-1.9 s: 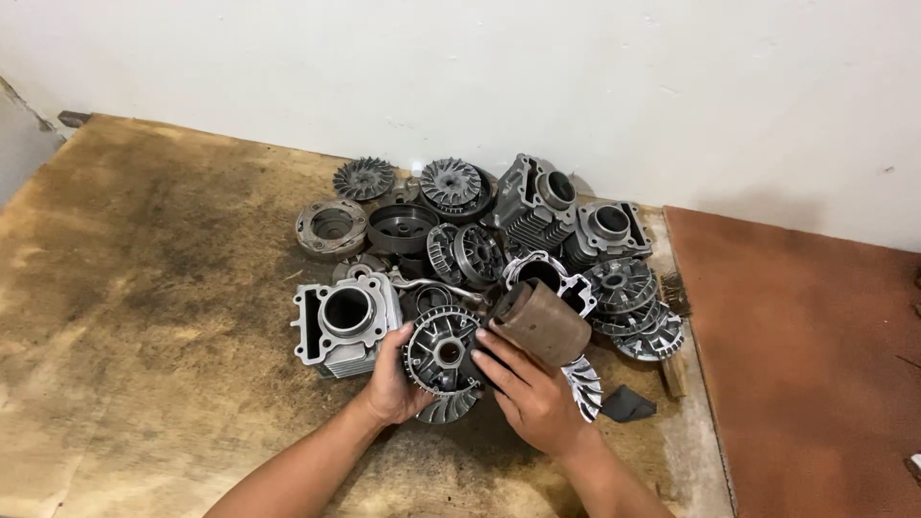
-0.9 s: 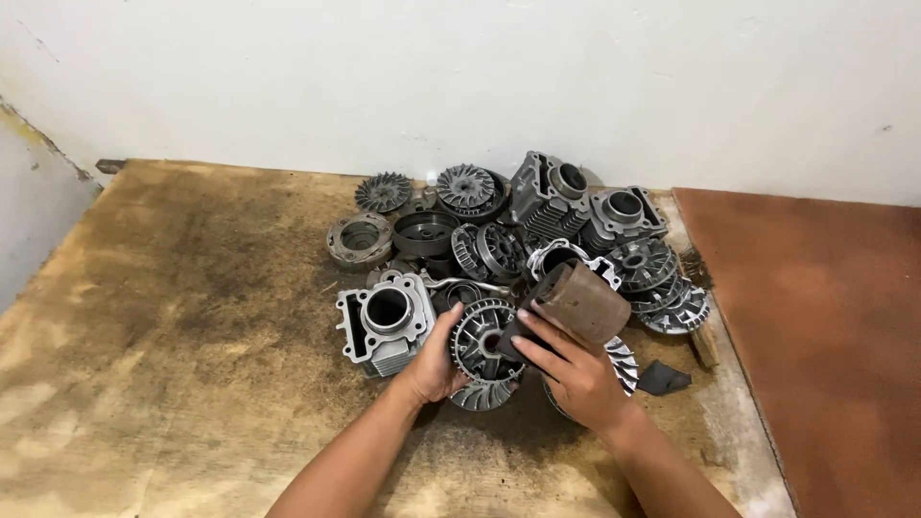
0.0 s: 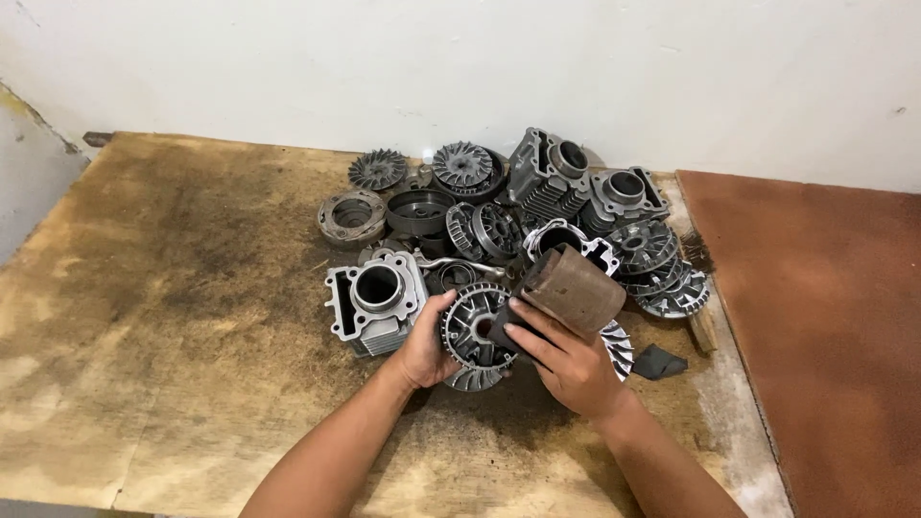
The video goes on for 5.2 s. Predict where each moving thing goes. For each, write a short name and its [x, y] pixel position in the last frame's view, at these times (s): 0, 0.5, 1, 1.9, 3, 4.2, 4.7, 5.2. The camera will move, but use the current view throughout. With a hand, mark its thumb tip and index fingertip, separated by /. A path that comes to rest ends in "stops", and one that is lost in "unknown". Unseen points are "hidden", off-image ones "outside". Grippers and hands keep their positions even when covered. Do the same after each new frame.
left hand: [449, 287]/[493, 293] [449, 290]/[487, 296] [458, 295]/[494, 312] [459, 295]/[498, 306] [461, 289]/[504, 301] [461, 292]/[499, 298] [465, 302]/[493, 304] [464, 294]/[499, 299]

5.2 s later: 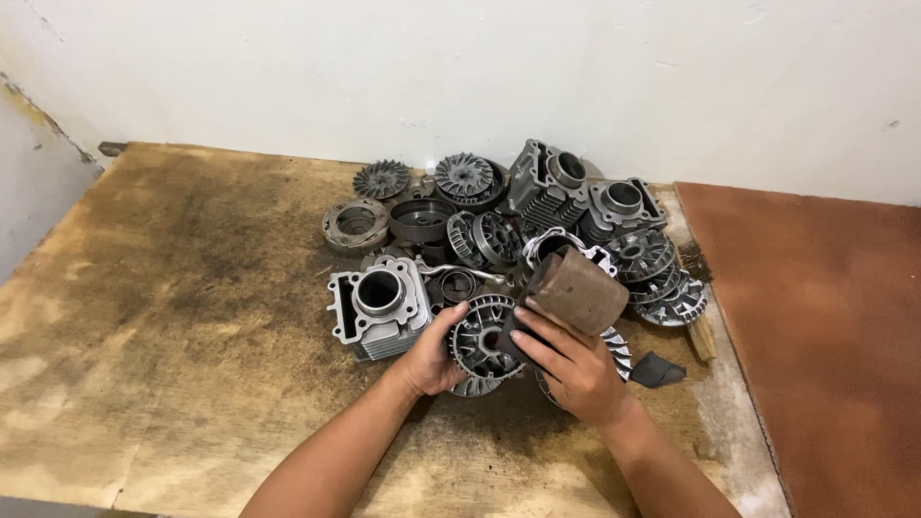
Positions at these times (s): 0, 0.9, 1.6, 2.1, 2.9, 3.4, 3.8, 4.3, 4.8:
round finned metal variator pulley: [489, 337] [490, 333] [487, 328] [490, 334] [488, 326] [483, 319] [486, 323] [480, 318] [476, 316]
left hand: [463, 300]/[498, 306] [459, 297]/[496, 301] [456, 293]/[495, 295] [461, 298]/[497, 301] [456, 290]/[496, 298] [448, 286]/[487, 292] [446, 289]/[490, 296] [443, 284]/[484, 287] [437, 285]/[478, 287]

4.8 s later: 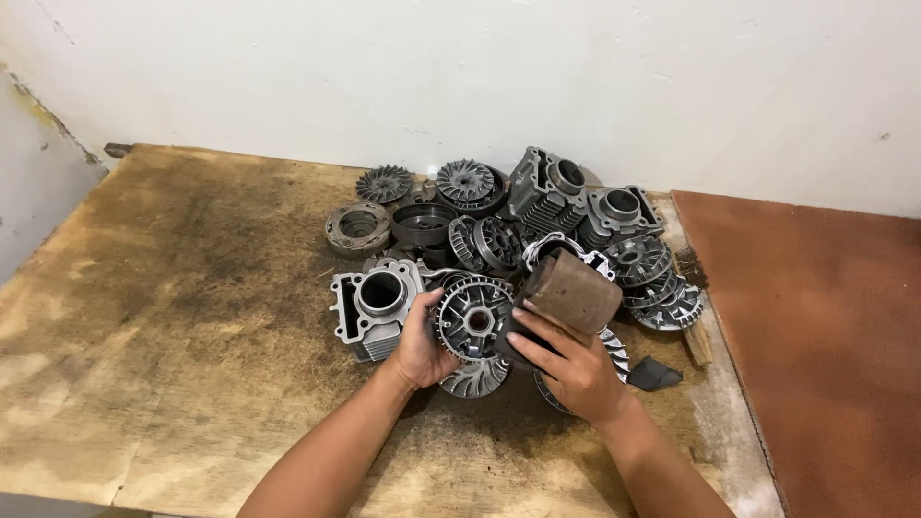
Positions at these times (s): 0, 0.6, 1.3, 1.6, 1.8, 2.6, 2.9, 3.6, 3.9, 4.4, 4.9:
round finned metal variator pulley: [476, 318] [481, 322] [483, 326] [484, 327] [481, 327] [486, 337] [483, 330] [476, 319] stops
left hand: [438, 286]/[478, 289] [444, 289]/[484, 291] [449, 293]/[488, 296] [447, 293]/[488, 296] [448, 292]/[487, 294] [457, 302]/[492, 304] [452, 295]/[489, 296] [442, 285]/[483, 287] [440, 286]/[482, 288] [433, 281]/[476, 281] [434, 281]/[475, 284]

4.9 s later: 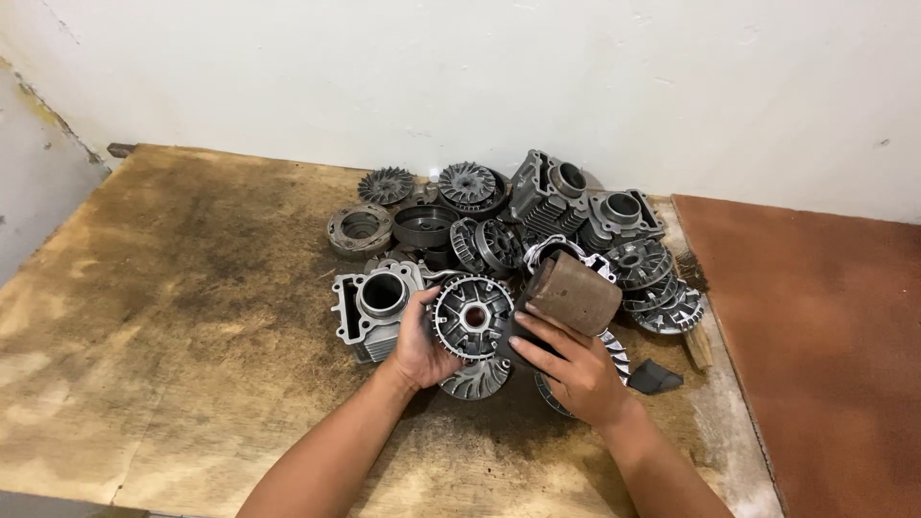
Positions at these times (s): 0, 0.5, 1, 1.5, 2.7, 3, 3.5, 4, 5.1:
round finned metal variator pulley: [473, 317] [471, 313] [466, 309] [463, 308] [466, 318] [467, 320] [471, 332] [477, 342] [480, 343]
brown roll of sandpaper: [566, 301] [557, 307] [536, 320] [534, 323] [555, 307] [554, 306] [560, 302] [563, 298] [558, 294]
left hand: [436, 284]/[476, 287] [434, 280]/[480, 283] [427, 277]/[469, 280] [424, 277]/[470, 278] [433, 281]/[481, 287] [436, 282]/[481, 291] [443, 289]/[490, 304] [452, 297]/[500, 314] [453, 298]/[492, 323]
right hand: [541, 346]/[506, 341] [532, 357]/[504, 349] [517, 362]/[489, 365] [513, 367]/[487, 367] [527, 361]/[504, 354] [524, 368]/[505, 358] [529, 368]/[511, 353] [530, 365]/[516, 351] [528, 362]/[514, 344]

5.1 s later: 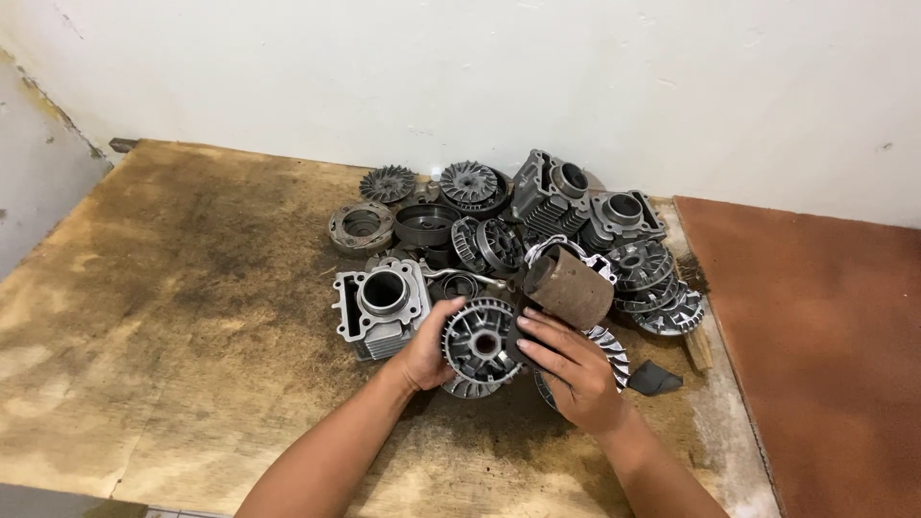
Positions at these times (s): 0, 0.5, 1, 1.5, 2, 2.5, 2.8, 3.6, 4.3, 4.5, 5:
round finned metal variator pulley: [484, 341] [495, 350] [500, 349] [500, 344] [486, 326] [488, 335] [487, 342] [484, 342] [481, 349] stops
brown roll of sandpaper: [563, 294] [552, 304] [565, 306] [561, 290] [525, 279] [537, 297] [533, 299] [529, 307] [529, 304] [538, 304] [529, 304]
left hand: [456, 296]/[496, 321] [473, 312]/[505, 329] [474, 311]/[513, 320] [477, 310]/[513, 314] [457, 293]/[497, 296] [464, 299]/[499, 307] [465, 307]/[503, 306] [460, 307]/[508, 305] [466, 308]/[507, 306] [466, 307]/[505, 303] [464, 309]/[509, 310]
right hand: [532, 361]/[518, 343] [521, 363]/[502, 353] [526, 352]/[510, 341] [519, 356]/[502, 335] [489, 348]/[468, 334] [502, 346]/[478, 332] [500, 361]/[477, 350] [496, 363]/[476, 357] [486, 377]/[469, 366] [497, 364]/[479, 351] [489, 361]/[467, 361]

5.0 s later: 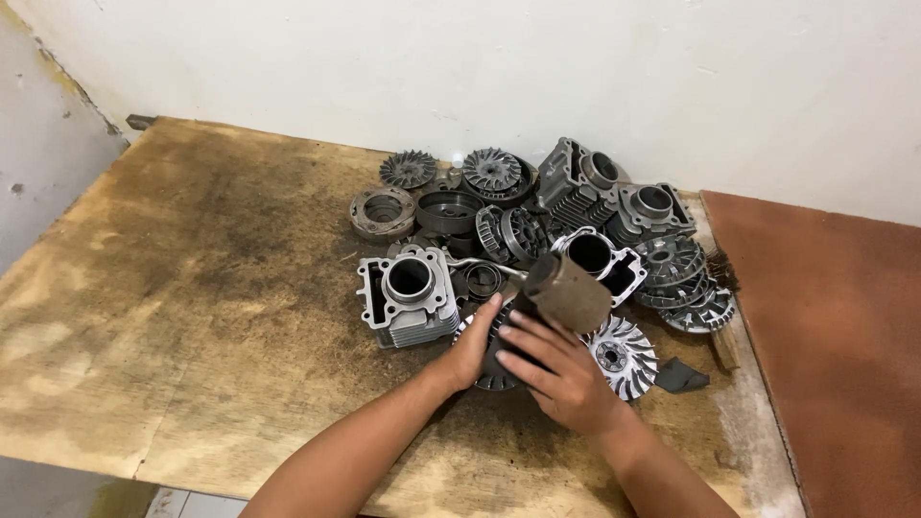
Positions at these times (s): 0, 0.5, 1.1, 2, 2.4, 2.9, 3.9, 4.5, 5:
brown roll of sandpaper: [561, 296] [566, 298] [585, 283] [584, 293] [589, 292] [592, 295] [591, 288] stops
left hand: [492, 300]/[537, 301] [494, 301]/[531, 303] [491, 301]/[525, 313] [490, 299]/[524, 313] [487, 296]/[525, 308] [487, 298]/[523, 309] [480, 294]/[517, 311] [469, 290]/[516, 299] [462, 285]/[511, 293]
right hand: [517, 352]/[497, 352] [520, 364]/[501, 350] [536, 346]/[517, 332] [526, 352]/[510, 340] [528, 348]/[517, 333] [534, 341]/[521, 332] [534, 353]/[523, 336] [543, 346]/[532, 328] [541, 352]/[529, 336]

